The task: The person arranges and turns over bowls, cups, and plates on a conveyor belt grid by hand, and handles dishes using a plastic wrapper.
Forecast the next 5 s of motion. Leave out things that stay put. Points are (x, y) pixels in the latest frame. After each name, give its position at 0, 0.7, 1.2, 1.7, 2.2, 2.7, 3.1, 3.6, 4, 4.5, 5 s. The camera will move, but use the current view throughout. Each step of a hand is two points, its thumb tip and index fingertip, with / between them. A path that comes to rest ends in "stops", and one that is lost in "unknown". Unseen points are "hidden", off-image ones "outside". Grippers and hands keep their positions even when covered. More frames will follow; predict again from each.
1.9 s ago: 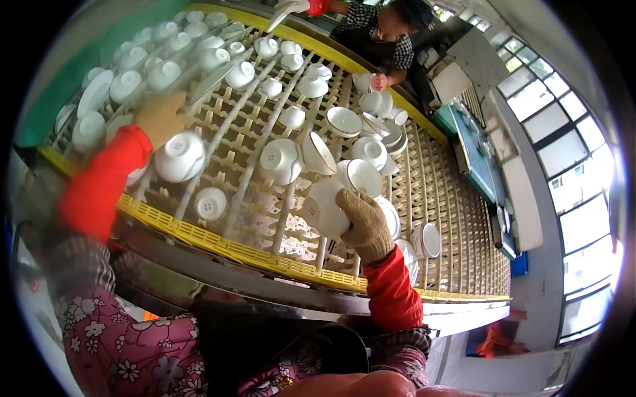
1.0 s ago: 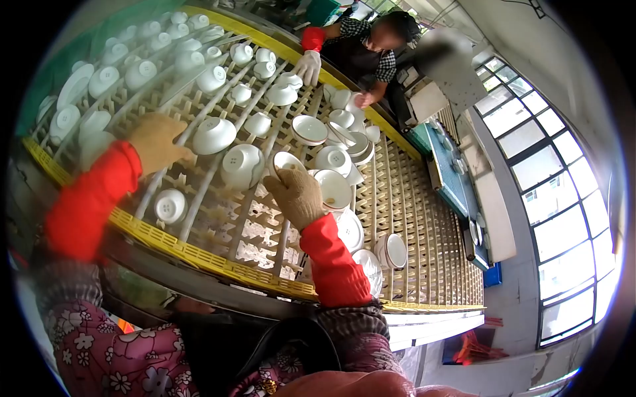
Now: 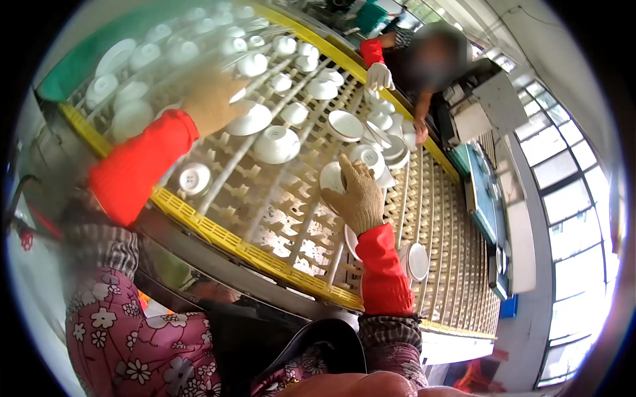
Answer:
white plate with brown rim: (354, 241) (354, 241) (354, 241) (354, 241) (368, 229) (403, 223) (401, 238) (400, 246) (396, 250) (396, 240) (428, 246)
white bowl: (334, 179) (342, 233) (383, 230) (322, 167) (322, 167) (322, 167) hidden hidden hidden hidden hidden
white bowl: (273, 149) (273, 149) (295, 157) (279, 151) (279, 151) (279, 151) (279, 151) (279, 151) (279, 151) hidden hidden
small white cup: hidden hidden hidden hidden hidden hidden (381, 166) (363, 150) (351, 195) (345, 201) hidden
left hand: (243, 104)/(241, 84) (341, 152)/(333, 137) (324, 139)/(316, 139) (259, 181)/(259, 155) (312, 244)/(332, 233) (312, 264)/(337, 244) (384, 187)/(381, 141) (359, 142)/(367, 127) (344, 183)/(367, 165) (348, 161)/(358, 148) (358, 237)/(373, 205)
right hand: (328, 184)/(343, 159) (347, 227)/(342, 229) (393, 229)/(387, 214) (363, 194)/(370, 179) (353, 252)/(372, 215) (405, 228)/(406, 221) (417, 230)/(409, 227) (414, 244)/(410, 239) (411, 246)/(410, 233) (407, 248)/(411, 237) (435, 256)/(440, 249)

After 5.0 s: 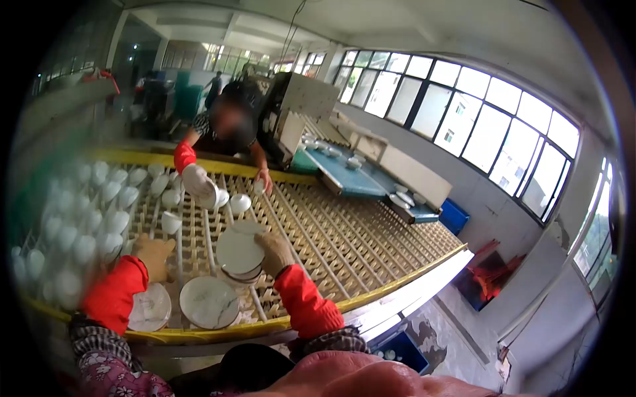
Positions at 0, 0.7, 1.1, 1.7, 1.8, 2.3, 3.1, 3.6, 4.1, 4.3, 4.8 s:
white plate with brown rim: (147, 307) (147, 307) (147, 307) (147, 307) (147, 307) (147, 307) (147, 307) (142, 302) (138, 297) (146, 306) (197, 309)
white plate with brown rim: (209, 303) (209, 303) (209, 303) (209, 303) (209, 303) (209, 303) (209, 303) (209, 303) (209, 303) (209, 303) (247, 293)
white plate with brown rim: (242, 247) (264, 248) (232, 231) (229, 223) stops
small white bowl with brown rim: (241, 270) (241, 270) (241, 270) (238, 271) (236, 271) (227, 246) (191, 236) stops
small white bowl with brown rim: hidden hidden (229, 269) (229, 269) (229, 269) (229, 269) (239, 268) (253, 262) (235, 265) (224, 254) (224, 254)
small white cup: hidden hidden hidden (147, 275) (149, 274) (161, 249) (167, 255) stops
small white cup: (171, 222) (171, 222) (171, 222) (171, 222) (171, 222) (171, 222) (151, 218) (141, 216) (147, 222) stops
clear plastic wrapper: (209, 303) (209, 303) (209, 303) (209, 303) (209, 303) (209, 303) (209, 303) (209, 303) (209, 303) (209, 303) (250, 292)
clear plastic wrapper: (144, 302) (144, 302) (144, 302) (144, 302) (144, 302) (144, 302) hidden hidden (139, 302) (145, 311) (196, 311)
left hand: (172, 281)/(167, 250) (163, 279)/(165, 251) (159, 285)/(156, 256) (160, 295)/(147, 271) (161, 293)/(146, 276) (168, 259)/(152, 229) (168, 221)/(163, 222) (142, 209)/(131, 215) (143, 284)/(129, 281) (143, 294)/(130, 292) (200, 300)/(184, 297)
right hand: (260, 250)/(255, 240) (285, 248)/(281, 238) (241, 218)/(239, 213) (231, 284)/(243, 285) (234, 291)/(243, 287) (230, 251)/(230, 232) (244, 290)/(241, 284) (253, 266)/(251, 265) (250, 254)/(243, 261) (242, 293)/(226, 265) (267, 301)/(257, 294)

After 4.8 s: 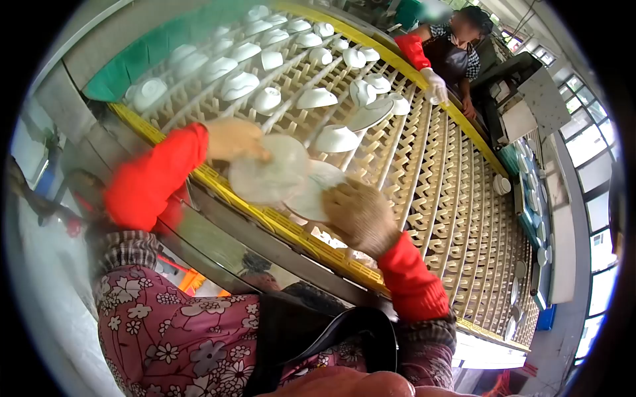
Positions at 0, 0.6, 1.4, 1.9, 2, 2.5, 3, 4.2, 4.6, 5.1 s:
white plate with brown rim: (268, 169) (371, 240) (371, 240) (371, 240) (371, 240) (371, 240) (371, 240) (371, 240) (369, 238) (427, 254)
white plate with brown rim: (317, 191) (440, 233) (438, 233) (447, 221) (446, 223) (413, 184) hidden (367, 190) stops
clear plastic wrapper: (318, 191) (444, 232) (440, 235) (448, 214) (447, 213) (420, 222) (473, 234) (480, 243) (452, 244) (468, 234)
clear plastic wrapper: (270, 171) (376, 241) (376, 241) (376, 241) (376, 241) (376, 241) (376, 241) (376, 241) (379, 240) (438, 258)
left hand: (264, 159)/(256, 148) (341, 113)/(331, 86) (415, 257)/(420, 219) (452, 242)/(441, 229) (452, 242)/(442, 232) (414, 180)/(411, 181) (432, 234)/(435, 227) (409, 216)/(409, 173) (400, 240)/(392, 210) (461, 250)/(449, 241)
right hand: (331, 216)/(329, 200) (435, 246)/(457, 222) (452, 232)/(456, 228) (454, 216)/(458, 210) (448, 217)/(451, 212) (430, 248)/(425, 242) (463, 240)/(452, 234) (474, 250)/(466, 249) (446, 261)/(436, 262) (445, 271)/(451, 249)

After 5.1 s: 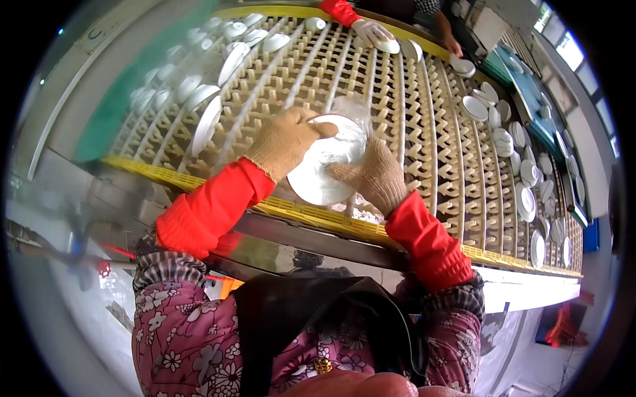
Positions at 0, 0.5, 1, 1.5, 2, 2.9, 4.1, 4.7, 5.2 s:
white plate with brown rim: (326, 160) (381, 179) (396, 162) (394, 156) (371, 170) (437, 181) (291, 119) stops
clear plastic wrapper: (351, 112) hidden hidden hidden hidden hidden (431, 172) (529, 232) (525, 339)
clear plastic wrapper: (329, 157) (378, 157) (405, 158) (408, 152) (420, 170) (373, 125) (393, 130) (524, 222) (521, 338)
left hand: (332, 132)/(324, 131) (374, 157)/(367, 139) (387, 163)/(375, 155) (378, 158)/(364, 145) (354, 144)/(350, 143) (439, 216)/(437, 180) (386, 139)/(386, 138) (468, 249)/(479, 217) (448, 207)/(440, 191)
right hand: (327, 166)/(349, 142) (396, 149)/(393, 146) (415, 139)/(413, 129) (417, 161)/(413, 164) (415, 194)/(400, 203) (426, 175)/(419, 161) (435, 183)/(422, 179) (531, 243)/(535, 234) (532, 338)/(522, 348)

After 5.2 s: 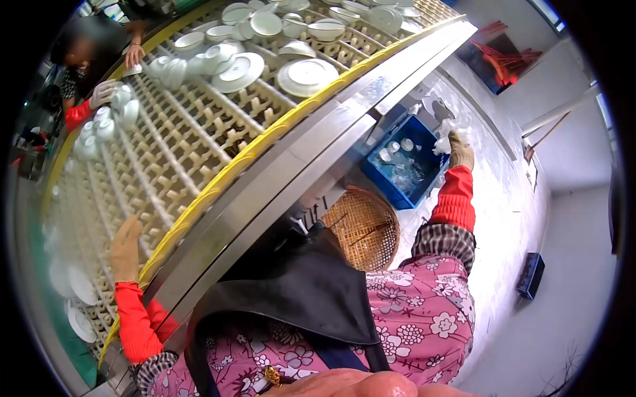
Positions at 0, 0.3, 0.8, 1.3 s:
left hand: (136, 226)/(133, 218) (152, 211)/(144, 201) (269, 138)/(243, 111) (294, 106)/(281, 72)
right hand: (455, 129)/(458, 147) (453, 102)/(453, 106) (306, 73)/(316, 51) (297, 64)/(312, 55)

